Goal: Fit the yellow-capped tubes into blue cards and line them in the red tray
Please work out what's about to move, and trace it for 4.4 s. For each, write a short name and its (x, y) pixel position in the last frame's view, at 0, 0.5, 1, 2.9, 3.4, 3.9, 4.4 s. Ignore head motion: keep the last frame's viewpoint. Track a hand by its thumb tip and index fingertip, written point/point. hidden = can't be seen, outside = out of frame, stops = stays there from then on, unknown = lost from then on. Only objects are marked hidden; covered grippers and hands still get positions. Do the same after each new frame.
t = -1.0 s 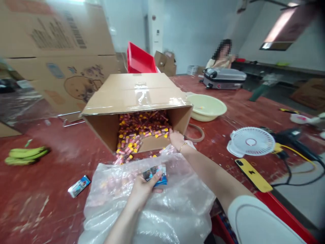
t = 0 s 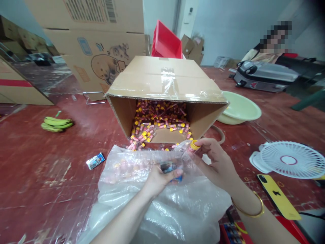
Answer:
stack of blue cards: (171, 171) (172, 171) (173, 169) (178, 175) (163, 172) (168, 169) (167, 169)
yellow-capped tube: (190, 150) (184, 157) (181, 169) hidden hidden hidden hidden
yellow-capped tube: hidden hidden hidden hidden hidden (182, 133) (192, 148)
left hand: (183, 170)/(181, 169) (188, 176)/(179, 176) (188, 163)/(187, 163) (194, 179)/(182, 173) (172, 167)/(171, 172) (177, 166)/(176, 167) (179, 169)/(173, 177)
right hand: (192, 154)/(195, 147) (184, 161)/(185, 154) (176, 189)/(181, 160) outside (183, 133)/(182, 133) (181, 135)/(181, 134) (196, 147)/(199, 142)

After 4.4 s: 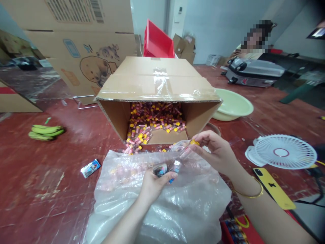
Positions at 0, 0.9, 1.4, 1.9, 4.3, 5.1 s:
yellow-capped tube: (189, 149) (179, 168) (184, 168) (185, 168) hidden hidden
left hand: (177, 171)/(172, 179) (178, 167)/(179, 163) (184, 171)/(183, 165) (185, 171)/(185, 166) (169, 167)/(170, 169) (179, 176)/(167, 177)
right hand: (192, 147)/(196, 142) (183, 163)/(184, 162) (174, 182)/(183, 161) (175, 182)/(184, 162) unknown

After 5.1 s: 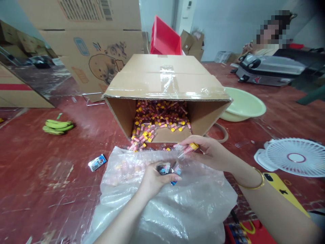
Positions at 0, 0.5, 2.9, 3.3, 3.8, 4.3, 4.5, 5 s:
stack of blue cards: (168, 171) (167, 172) (169, 172) (158, 175) (165, 170) (168, 172) stops
yellow-capped tube: (188, 150) (178, 165) hidden hidden hidden hidden hidden hidden
yellow-capped tube: hidden hidden hidden (146, 137) (180, 150) (182, 151) (183, 151) (178, 157)
left hand: (182, 175)/(171, 176) (179, 166)/(181, 167) (180, 171)/(178, 167) (168, 173)/(167, 171) (174, 166)/(173, 166) (178, 169)/(176, 168) (181, 172)/(177, 176) (180, 171)/(179, 172)
right hand: (186, 154)/(181, 147) (181, 170)/(182, 159) (241, 182)/(248, 177) (147, 137)/(148, 139) (181, 150)/(184, 143) (183, 156)/(185, 148) (184, 156)/(185, 149) (180, 155)/(181, 152)

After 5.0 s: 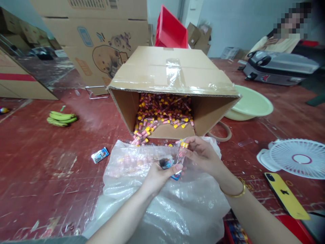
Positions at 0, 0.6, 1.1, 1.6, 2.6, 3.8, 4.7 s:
stack of blue cards: (169, 167) (173, 163) (177, 171) (177, 169) (164, 168) (168, 170) (173, 164)
yellow-capped tube: (182, 152) (185, 163) (279, 210) (259, 239) hidden hidden hidden
yellow-capped tube: hidden hidden hidden hidden (165, 145) (180, 155) (186, 165)
left hand: (184, 166)/(181, 168) (187, 162)/(187, 163) (189, 167)/(187, 162) (190, 167)/(183, 159) (174, 162)/(173, 165) (180, 165)/(178, 167) (190, 164)/(188, 165)
right hand: (184, 150)/(185, 148) (176, 175)/(186, 155) (290, 213)/(290, 215) (262, 234)/(263, 236) (168, 149)/(163, 144) (182, 153)/(184, 150) (177, 178)/(186, 158)

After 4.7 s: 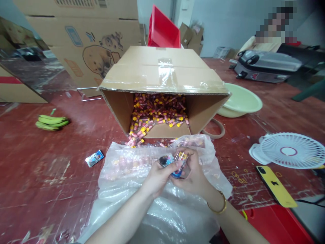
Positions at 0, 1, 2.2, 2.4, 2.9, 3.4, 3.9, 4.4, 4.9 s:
stack of blue cards: (167, 163) (174, 166) (159, 166) (156, 165) (160, 166) (162, 170) (161, 164) (163, 165) (166, 166)
yellow-capped tube: (180, 163) (248, 234) hidden hidden hidden hidden hidden hidden hidden
yellow-capped tube: hidden hidden (165, 138) (172, 138) (176, 148) (173, 153) (174, 160) (176, 161) (179, 161)
left hand: (184, 162)/(182, 163) (187, 166)/(180, 165) (171, 163)/(169, 164) (167, 165)/(163, 168) (175, 170)/(168, 171) (174, 168)/(173, 168) (176, 161)/(176, 163) (178, 164)/(178, 166) (182, 167)/(180, 167)
right hand: (172, 176)/(180, 156) (254, 229)/(251, 230) (167, 127)/(166, 129) (169, 129)/(170, 130) (170, 152)/(171, 147) (170, 147)/(176, 142) (166, 174)/(174, 155) (168, 175)/(178, 155) (178, 169)/(182, 156)

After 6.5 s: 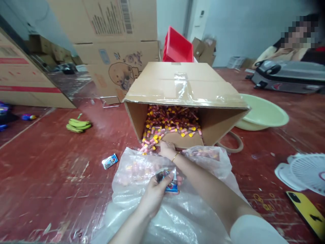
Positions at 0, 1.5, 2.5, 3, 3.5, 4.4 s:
stack of blue cards: (168, 180) (174, 177) (180, 175) (183, 175) (188, 177) (178, 177)
yellow-capped tube: hidden (189, 161) (195, 177) (199, 177) outside hidden
left hand: (175, 173)/(178, 174) (188, 177)/(186, 178) (198, 177)/(195, 170) (201, 181)/(196, 175) (200, 178)/(196, 168) (191, 178)/(186, 173)
right hand: (154, 143)/(155, 144) (189, 158)/(191, 154) (186, 192)/(194, 169) (190, 188)/(196, 174) outside (191, 134)/(189, 133)

